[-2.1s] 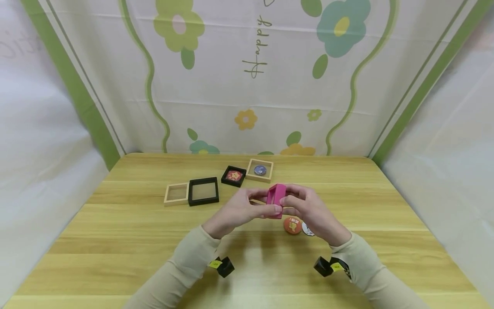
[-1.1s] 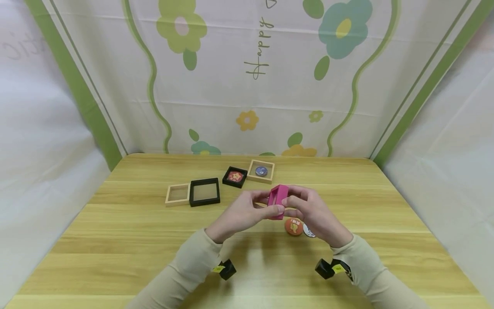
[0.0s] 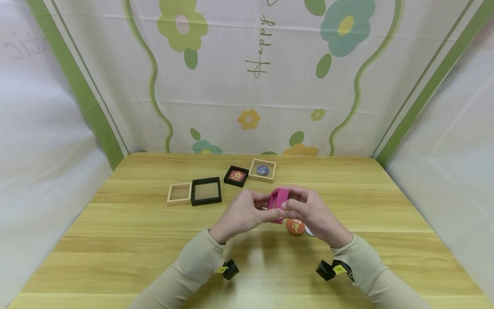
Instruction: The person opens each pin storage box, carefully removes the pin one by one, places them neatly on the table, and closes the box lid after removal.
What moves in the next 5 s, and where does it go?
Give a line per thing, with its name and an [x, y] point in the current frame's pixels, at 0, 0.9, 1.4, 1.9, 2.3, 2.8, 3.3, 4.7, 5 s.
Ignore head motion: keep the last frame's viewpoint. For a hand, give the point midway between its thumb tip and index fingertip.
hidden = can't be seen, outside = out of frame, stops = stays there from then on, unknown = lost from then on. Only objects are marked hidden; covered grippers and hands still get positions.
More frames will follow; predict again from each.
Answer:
pink pin storage box: [278, 204] [276, 205] [273, 206] [273, 206] [274, 205] [271, 209] [271, 207] [276, 191] [276, 193]
purple round cartoon pin: hidden hidden [270, 205] [271, 205] [271, 205] [269, 209] [270, 207] [275, 190] [276, 198]
left hand: [281, 206] [280, 208] [278, 210] [280, 213] [279, 213] [277, 217] [279, 214] [275, 194] [274, 191]
right hand: [280, 202] [278, 202] [276, 206] [276, 206] [279, 208] [272, 213] [275, 207] [283, 191] [281, 192]

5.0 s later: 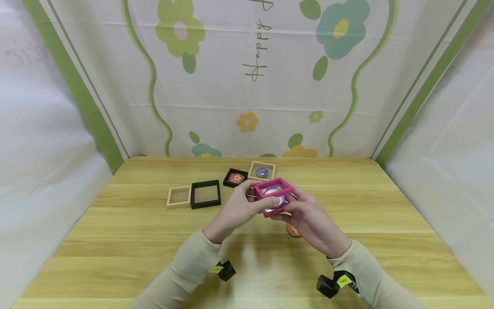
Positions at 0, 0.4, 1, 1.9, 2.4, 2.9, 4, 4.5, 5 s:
pink pin storage box: [274, 195] [274, 197] [273, 196] [274, 196] [274, 196] [274, 196] [267, 189] [261, 185] [261, 185]
purple round cartoon pin: [275, 200] [274, 202] [273, 200] [274, 202] [274, 203] [274, 203] [276, 202] [275, 204] [275, 212]
left hand: [272, 193] [271, 192] [269, 189] [270, 189] [270, 189] [270, 190] [266, 185] [259, 181] [259, 180]
right hand: [279, 194] [279, 195] [291, 183] [279, 197] [279, 201] [280, 200] [282, 206] [281, 206] [278, 212]

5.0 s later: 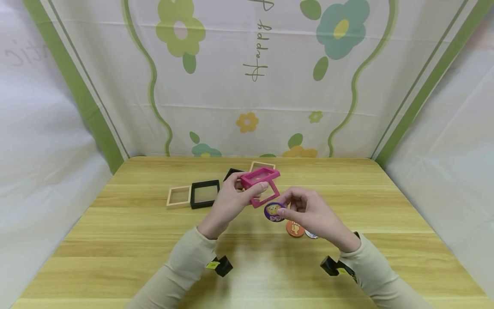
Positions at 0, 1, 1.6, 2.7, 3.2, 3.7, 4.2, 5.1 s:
pink pin storage box: [261, 185] [261, 185] [264, 187] [264, 188] [264, 187] [266, 189] [231, 195] [177, 217]
purple round cartoon pin: [275, 212] [277, 228] stops
left hand: [259, 180] [258, 179] [261, 182] [262, 183] [261, 182] [263, 184] [230, 190] [171, 210]
right hand: [278, 212] [277, 227] [277, 224] [280, 223] [286, 217] [286, 229] [289, 226] [292, 223]

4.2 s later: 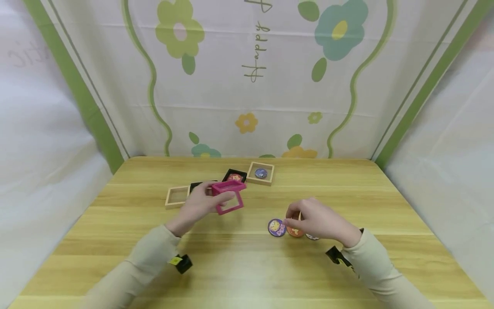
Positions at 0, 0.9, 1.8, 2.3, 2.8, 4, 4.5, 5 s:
pink pin storage box: [228, 196] [175, 217] [162, 214] [158, 217] stops
left hand: [227, 191] [169, 210] [151, 206] [144, 208] [144, 208] [149, 224] stops

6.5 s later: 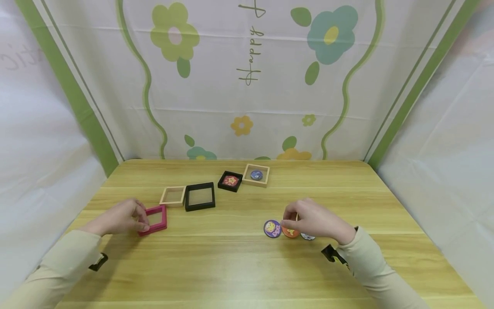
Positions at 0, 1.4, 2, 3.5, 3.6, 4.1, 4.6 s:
left hand: [144, 231] [146, 232] [193, 201] [242, 213] [243, 215] [245, 219] [246, 223]
right hand: [284, 227] [284, 228] [285, 227] [268, 170] [266, 171] [261, 171] [256, 174]

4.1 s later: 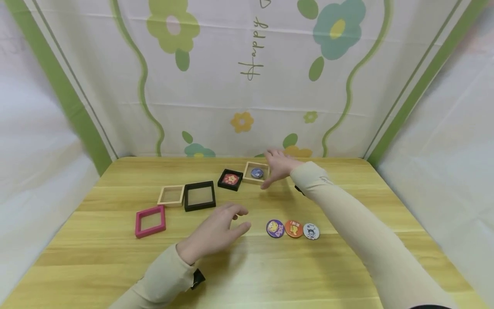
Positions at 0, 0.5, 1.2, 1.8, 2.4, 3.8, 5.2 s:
beige storage box with blue pin: [257, 173] [256, 173] [256, 175] [255, 169] [258, 174] [257, 212] [246, 202]
left hand: [250, 220] [251, 224] [250, 222] [248, 218] [245, 214] [250, 217] [248, 201]
right hand: [263, 169] [257, 173] [260, 177] [260, 171] [263, 176] [264, 210] [250, 196]

